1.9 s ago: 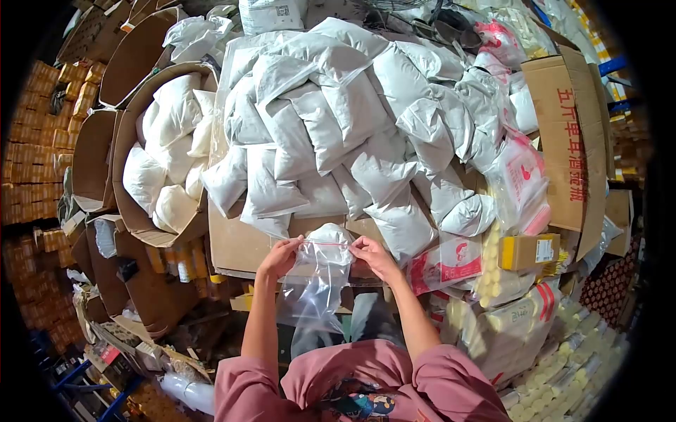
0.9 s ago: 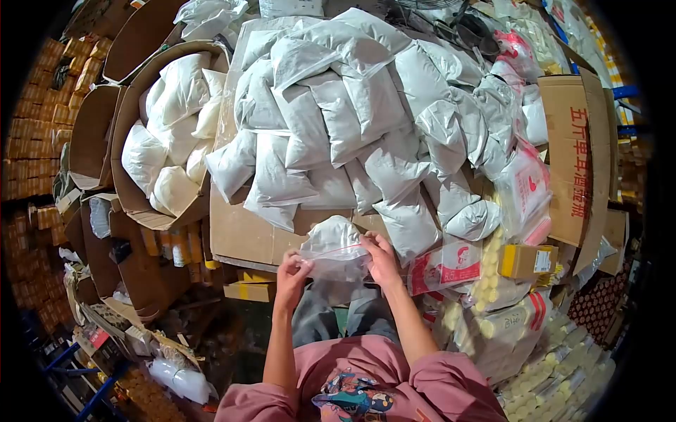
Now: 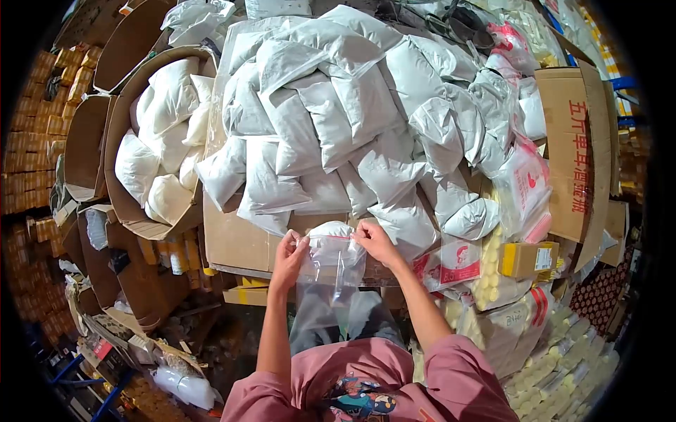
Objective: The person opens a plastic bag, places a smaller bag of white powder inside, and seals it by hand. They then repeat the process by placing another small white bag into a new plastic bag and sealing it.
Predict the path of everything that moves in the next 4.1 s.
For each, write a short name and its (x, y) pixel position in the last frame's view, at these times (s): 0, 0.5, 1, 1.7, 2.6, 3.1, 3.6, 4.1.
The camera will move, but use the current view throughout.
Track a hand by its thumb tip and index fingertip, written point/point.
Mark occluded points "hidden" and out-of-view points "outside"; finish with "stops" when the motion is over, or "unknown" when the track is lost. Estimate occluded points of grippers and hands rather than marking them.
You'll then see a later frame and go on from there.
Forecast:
clear zip plastic bag: (330, 280) (336, 283) (340, 294) (338, 265) (340, 281) (335, 296) (334, 297) (338, 306)
labelled bag of white powder: (331, 242) (331, 242) (331, 242) (331, 242) (334, 249) (329, 257) (329, 258) (329, 264)
left hand: (306, 239)/(303, 246) (294, 250)/(304, 247) (300, 273)/(308, 271) (311, 254)/(304, 254) (313, 235)/(318, 240) (305, 258)/(321, 264) (306, 266)/(320, 265) (324, 281)/(331, 278)
right hand: (352, 236)/(365, 239) (370, 242)/(366, 239) (369, 258)/(368, 250) (361, 239)/(363, 238) (354, 238)/(349, 242) (348, 255)/(353, 266) (346, 253)/(342, 255) (342, 271)/(346, 274)

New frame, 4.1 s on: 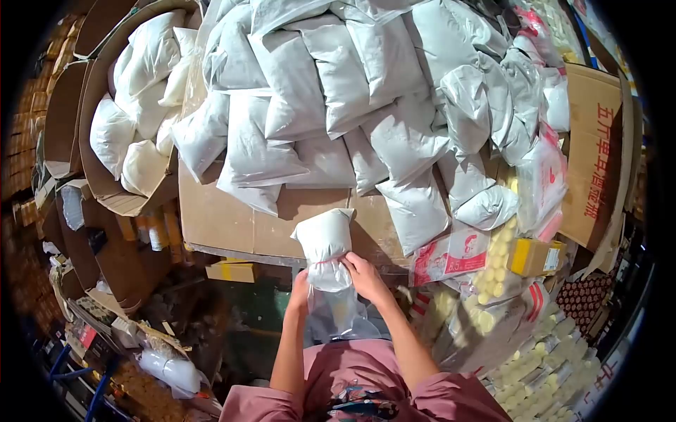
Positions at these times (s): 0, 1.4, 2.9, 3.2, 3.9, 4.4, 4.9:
clear zip plastic bag: (335, 300) (314, 273) (324, 296) (323, 277) (319, 284) (315, 270) (308, 288)
labelled bag of white powder: (326, 249) (311, 236) (324, 313) (322, 287) (318, 299) (315, 281) (309, 303)
left hand: (319, 269)/(327, 265) (300, 232)/(300, 224) (269, 309)/(284, 301) (276, 293)/(295, 283) (274, 297)/(288, 288) (285, 287)/(294, 274) (283, 296)/(280, 293)
right hand: (343, 260)/(347, 263) (332, 226)/(330, 218) (379, 310)/(377, 302) (367, 301)/(363, 298) (364, 294)/(360, 293) (349, 279)/(350, 279) (326, 303)/(338, 300)

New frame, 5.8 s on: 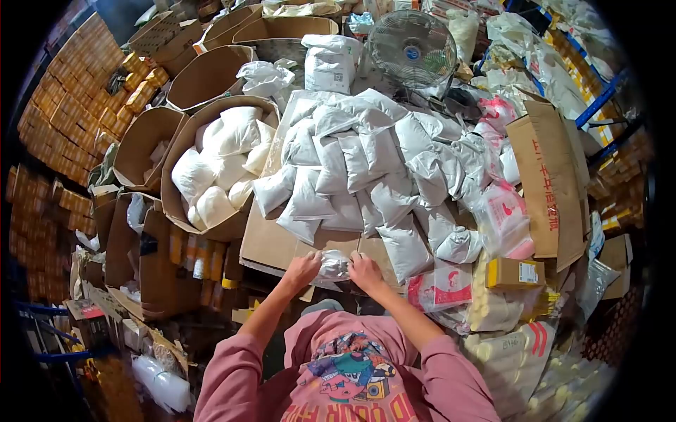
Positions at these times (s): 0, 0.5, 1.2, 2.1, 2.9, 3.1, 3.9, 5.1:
clear zip plastic bag: (334, 267) (333, 270) (331, 274) (348, 275) (350, 260) (348, 270) (348, 272) (346, 275)
labelled bag of white powder: (334, 266) (333, 269) (331, 273) (348, 275) (351, 255) (350, 265) (349, 269) (347, 272)
left hand: (317, 263)/(317, 258) (313, 270)/(312, 264) (313, 279)/(311, 275) (326, 273)/(322, 275) (324, 283)/(330, 278) (324, 295)/(328, 291) (362, 300)/(360, 297) (364, 304)/(360, 299)
right hand: (352, 264)/(354, 261) (357, 268)/(356, 268) (352, 278)/(355, 277) (372, 273)/(377, 277) (367, 290)/(365, 285) (365, 299)/(364, 294) (367, 298)/(364, 299) (367, 304)/(367, 306)

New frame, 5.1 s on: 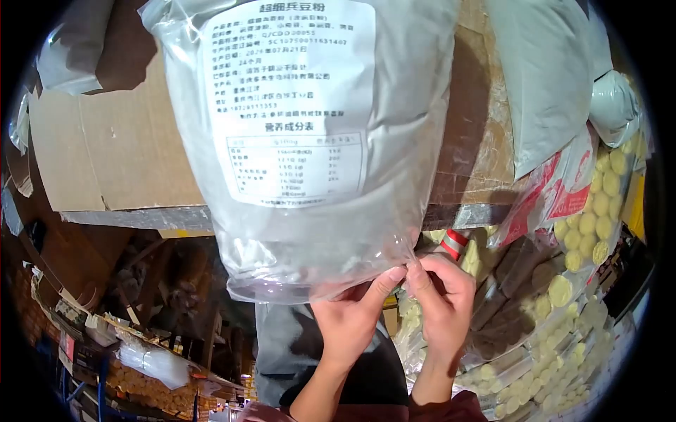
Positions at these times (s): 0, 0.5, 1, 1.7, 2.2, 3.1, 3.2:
clear zip plastic bag: (306, 142) (321, 141) (354, 141) (418, 143) (353, 149) hidden hidden
labelled bag of white powder: (306, 129) (320, 129) (358, 127) (425, 119) (358, 127) hidden hidden
left hand: (398, 274)/(381, 251) (348, 271)/(346, 266) (273, 285)/(270, 269) (165, 274)/(149, 259) (239, 365)/(245, 374) (160, 394)/(167, 386) (150, 384)/(162, 376)
right hand: (407, 268)/(407, 269) (406, 268)/(405, 269) (412, 265)/(408, 273) (407, 278)/(408, 281) (362, 269)/(355, 254) (556, 409)/(563, 405) (561, 411)/(566, 407)

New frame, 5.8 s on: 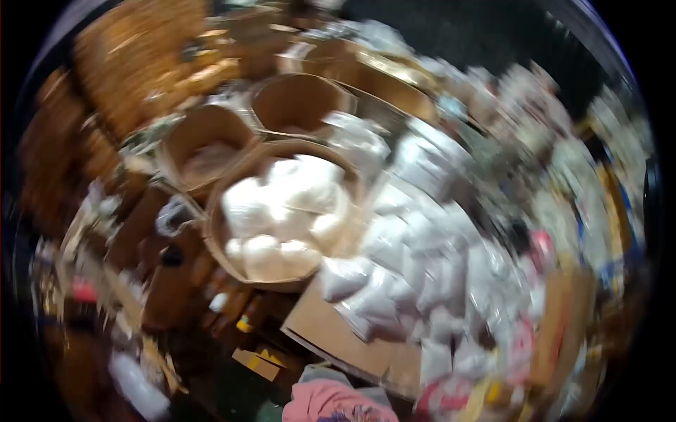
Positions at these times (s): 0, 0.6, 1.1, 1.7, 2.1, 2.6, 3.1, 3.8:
crumpled bag of white powder: (478, 311) (478, 311) (478, 311) (474, 309) (472, 309) (486, 320) (455, 373) (421, 356)
left hand: (264, 387)/(267, 388) (449, 302)/(445, 299) (342, 414)/(341, 416) (412, 390)/(407, 387) outside outside (314, 394)/(316, 397) (430, 369)/(434, 363)
right hand: (439, 421)/outside (446, 376)/(446, 375) (468, 335)/(466, 335) (470, 331)/(467, 337) (468, 333)/(466, 333) (488, 335)/(485, 341) (479, 370)/(474, 377) (429, 413)/(423, 410)

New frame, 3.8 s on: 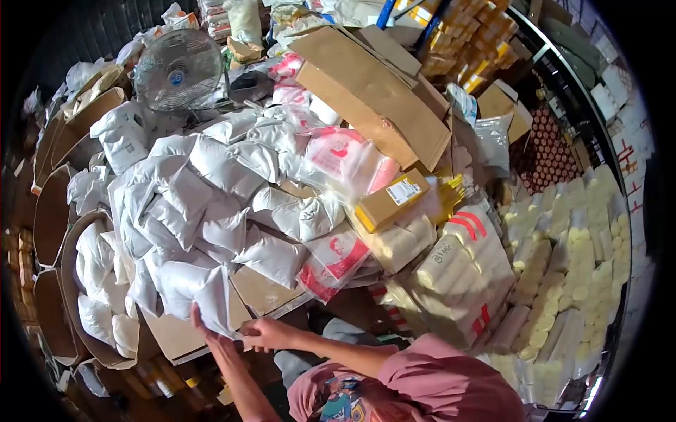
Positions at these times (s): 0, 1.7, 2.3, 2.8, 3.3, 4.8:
crumpled bag of white powder: (198, 292) (232, 282) stops
clear zip plastic bag: hidden (346, 170) (288, 338) (336, 291) (312, 263) (313, 291)
left hand: (190, 305)/(199, 292) (266, 404)/(268, 402) (280, 320)/(260, 312) (313, 293)/(312, 287) (313, 295)/(309, 287) (316, 322)/(305, 322)
right hand: (245, 340)/(243, 340) (358, 171)/(358, 170) (309, 340)/(308, 336) (353, 256)/(356, 254) (319, 287)/(311, 278) (313, 311)/(320, 313)

